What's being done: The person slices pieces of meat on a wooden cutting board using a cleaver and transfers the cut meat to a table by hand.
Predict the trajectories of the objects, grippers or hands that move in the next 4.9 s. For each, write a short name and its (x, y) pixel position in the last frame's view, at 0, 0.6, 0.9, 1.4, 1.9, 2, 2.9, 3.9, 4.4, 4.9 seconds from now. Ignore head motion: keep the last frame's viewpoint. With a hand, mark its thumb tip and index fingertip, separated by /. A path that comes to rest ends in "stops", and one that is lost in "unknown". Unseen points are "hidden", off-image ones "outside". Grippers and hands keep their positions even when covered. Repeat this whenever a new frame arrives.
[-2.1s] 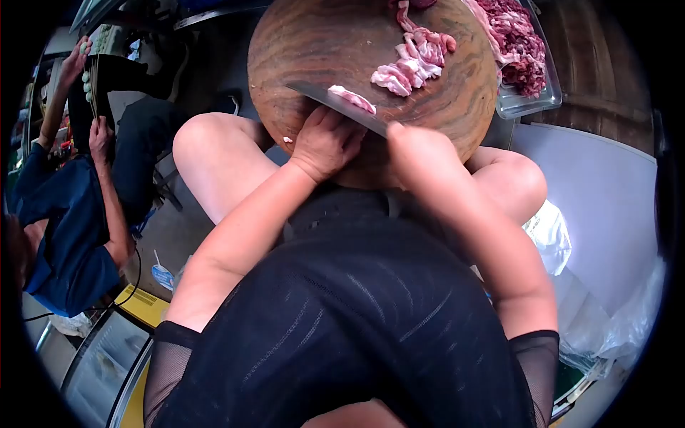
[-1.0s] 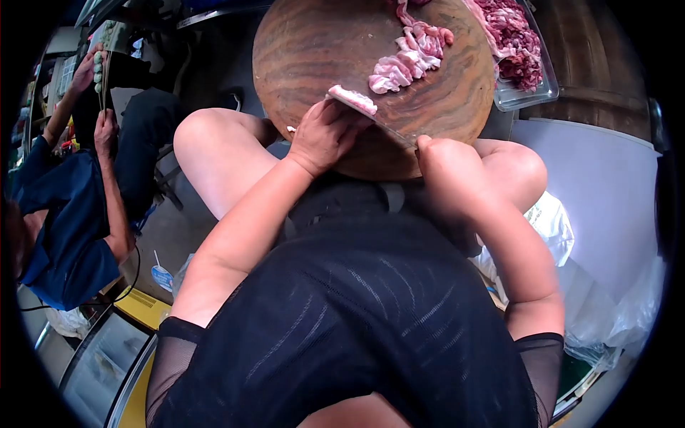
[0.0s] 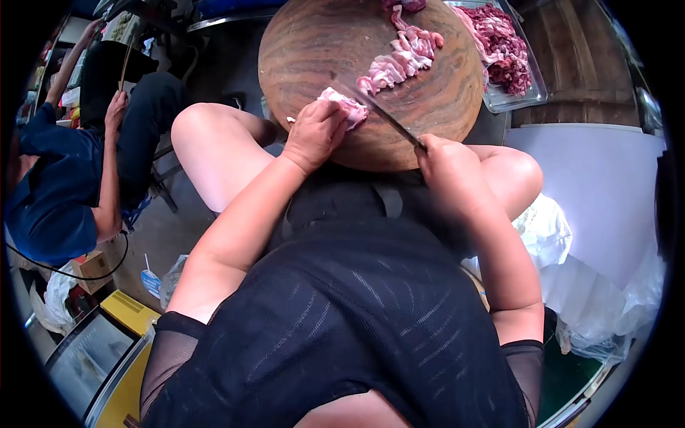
cleaver with wooden handle: (383, 114) (333, 97) (333, 97) (400, 115) (361, 126) (361, 127) (394, 129) (331, 98) (375, 120) (340, 111)
fatty chunk of meat: (344, 109) (340, 103) (345, 107) (341, 116) (340, 115) (339, 114) (348, 118) (342, 121) (337, 120) (334, 125)
left hand: (343, 125)/(348, 112) (344, 126)/(346, 113) (341, 126)/(347, 114) (324, 120)/(330, 105) (333, 129)/(336, 118) (333, 129)/(337, 118) (335, 130)/(344, 118) (333, 132)/(342, 122) (314, 128)/(322, 115) (321, 132)/(332, 123)
right hand: (421, 149)/(427, 152) (383, 127)/(383, 129) (386, 129)/(385, 131) (432, 163)/(438, 165) (417, 159)/(415, 162) (416, 160)/(415, 163) (432, 163)/(435, 164) (378, 129)/(378, 130) (410, 163)/(417, 166) (385, 144)/(389, 151)

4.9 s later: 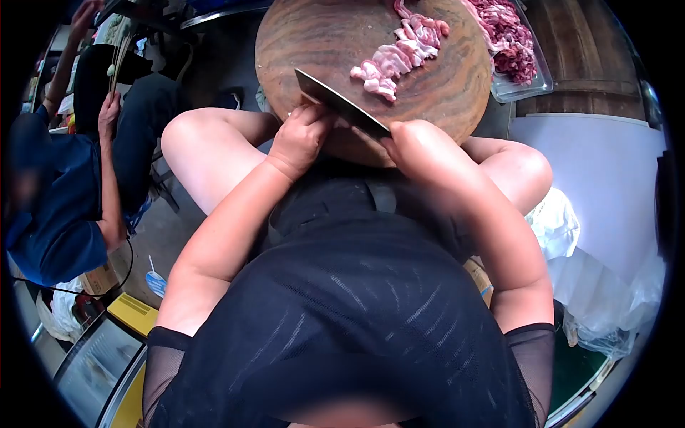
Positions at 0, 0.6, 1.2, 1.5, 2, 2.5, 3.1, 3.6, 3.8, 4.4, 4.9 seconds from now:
cleaver with wooden handle: (345, 105) (379, 126) (379, 5) (412, 24) (413, 91) (391, 102) (395, 73) (377, 98) (350, 64) (493, 57) (510, 51)
fatty chunk of meat: (338, 120) (334, 115) (361, 119) (377, 85) (372, 87) (377, 86) (368, 91) (368, 88) (365, 83) hidden hidden
pile of sliced meat strips: (405, 53) (405, 53) (376, 5) (397, 16) (396, 19) (396, 19) (396, 19) (396, 19) (396, 19) (396, 19) (377, 7)
left hand: (325, 127)/(337, 117) (322, 117)/(328, 109) (362, 120)/(355, 113) (385, 86)/(369, 86) (348, 100)/(335, 97) (376, 91)/(388, 83) (362, 105)/(354, 69) (362, 94)/(368, 86) (365, 101)/(367, 91) (437, 90)/(441, 85) (452, 30)/(450, 21)
right hand: (393, 140)/(398, 147) (418, 163)/(431, 165) (417, 29)/(420, 31) (439, 68)/(437, 78) (442, 136)/(442, 142) (431, 147)/(431, 147) (430, 125)/(428, 121) (417, 139)/(415, 140) (393, 104)/(390, 106) (494, 97)/(492, 102) (499, 78)/(495, 87)

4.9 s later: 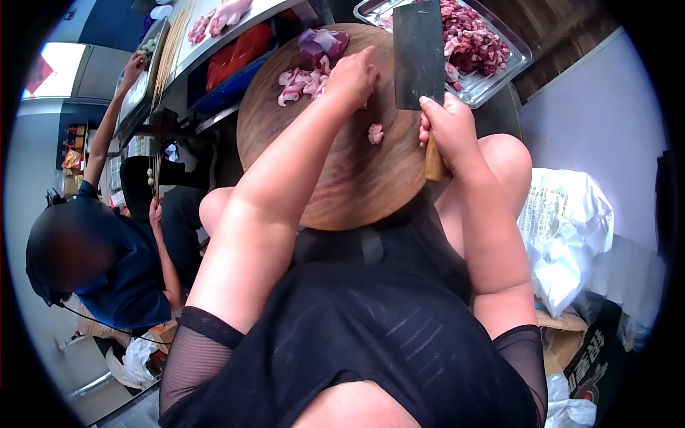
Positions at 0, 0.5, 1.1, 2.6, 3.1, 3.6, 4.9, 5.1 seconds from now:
cleaver with wooden handle: (420, 60) (412, 70) (395, 95) (366, 169) (350, 160) (316, 154) (309, 132) (323, 163)
pile of sliced meat strips: (310, 81) (304, 100) (297, 100) stops
short strip of meat: hidden hidden (336, 160) (324, 159) (330, 159) (331, 150) (329, 153) (321, 164)
left hand: (376, 68)/(373, 59) (288, 94)/(287, 93) (338, 159)/(320, 169) (327, 161)/(312, 183) (322, 170)/(322, 165) (330, 163)/(338, 154) (323, 162)/(313, 150) (319, 170)/(311, 160)
right hand: (422, 98)/(424, 109) (417, 109)/(419, 118) (411, 135)/(416, 145) (386, 194)/(392, 200) (390, 202)/(392, 191) (356, 173)/(360, 175) (348, 165)/(354, 163) (366, 193)/(374, 192)

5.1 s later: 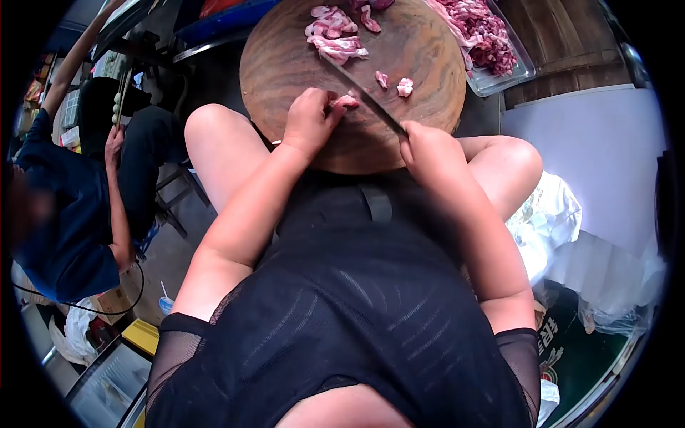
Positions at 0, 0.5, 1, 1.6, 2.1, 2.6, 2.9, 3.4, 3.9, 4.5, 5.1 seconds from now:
cleaver with wooden handle: (365, 96) (334, 92) (429, 93) (419, 99) (415, 99) (418, 99) (419, 100) (395, 111) (379, 104) (345, 87) (372, 120)
long strip of meat: hidden hidden hidden (323, 40) (328, 53) (283, 26) (358, 66) (346, 104) (366, 104) (362, 104) (359, 103)
left hand: (342, 107)/(335, 95) (344, 107)/(344, 103) (365, 55)/(373, 48) (310, 30)/(309, 28) (325, 55)/(321, 44) (293, 12)/(285, 19) (347, 56)/(345, 41) (330, 101)/(324, 96) (353, 116)/(367, 105) (355, 116)/(366, 106) (353, 112)/(361, 104)
right hand: (408, 135)/(411, 137) (376, 122)/(375, 126) (453, 140)/(455, 138) (442, 135)/(445, 140) (441, 139)/(443, 143) (441, 138)/(444, 140) (441, 138)/(445, 140) (417, 147)/(420, 160) (421, 147)/(422, 142) (386, 117)/(386, 118) (414, 154)/(417, 154)

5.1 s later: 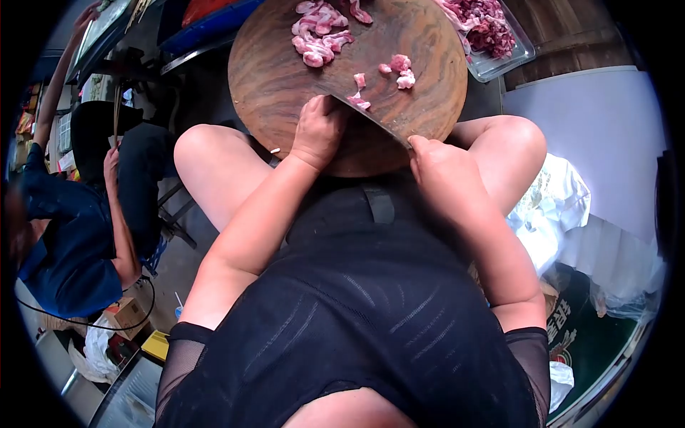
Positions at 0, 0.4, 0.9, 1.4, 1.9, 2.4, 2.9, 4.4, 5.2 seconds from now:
cleaver with wooden handle: (372, 121) (338, 85) (381, 129) (326, 82) (360, 125) (385, 119) (386, 119) (360, 104) (346, 122)
long strip of meat: (356, 103) (358, 105) (356, 103) (351, 111) (345, 106) (345, 108) (344, 110) (329, 111) (319, 114)
left hand: (351, 112)/(359, 104) (348, 115)/(361, 104) (348, 116)/(351, 107) (347, 127)/(358, 115) (332, 116)/(333, 110) (335, 115)/(334, 110) (333, 120)/(335, 110) (324, 145)/(334, 139) (302, 136)/(308, 129)
right hand: (419, 155)/(422, 154) (391, 109)/(390, 111) (433, 167)/(433, 165) (380, 109)/(380, 110) (414, 163)/(415, 163) (439, 146)/(439, 156) (429, 165)/(428, 153) (404, 134)/(413, 137) (393, 153)/(400, 155)

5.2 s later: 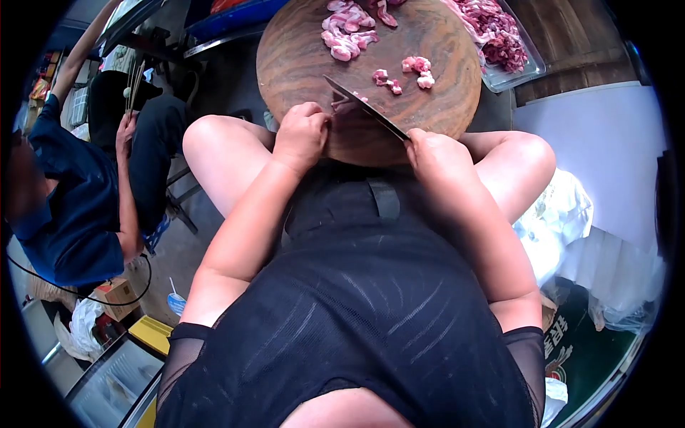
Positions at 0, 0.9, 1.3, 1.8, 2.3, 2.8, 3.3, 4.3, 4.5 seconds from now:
cleaver with wooden handle: (368, 109) (365, 101) (454, 86) (425, 96) (428, 97) (429, 96) (378, 117) (435, 110) (442, 109)
marbled strip of meat: hidden hidden hidden (337, 60) (346, 56) (357, 95) (335, 102) (393, 88) (371, 96)
left hand: (324, 121)/(330, 115) (338, 110)/(335, 102) (384, 71)/(409, 66) (329, 66)/(322, 63) (340, 37)/(339, 38) (349, 83)/(349, 91) (332, 98)/(327, 108) (377, 76)/(371, 80) (356, 102)/(354, 104)
right hand: (410, 142)/(417, 145) (414, 129)/(411, 133) (475, 131)/(477, 138) (453, 131)/(458, 138) (453, 134)/(458, 141) (452, 133)/(458, 140) (414, 150)/(420, 154) (459, 151)/(461, 156) (466, 154)/(465, 159)

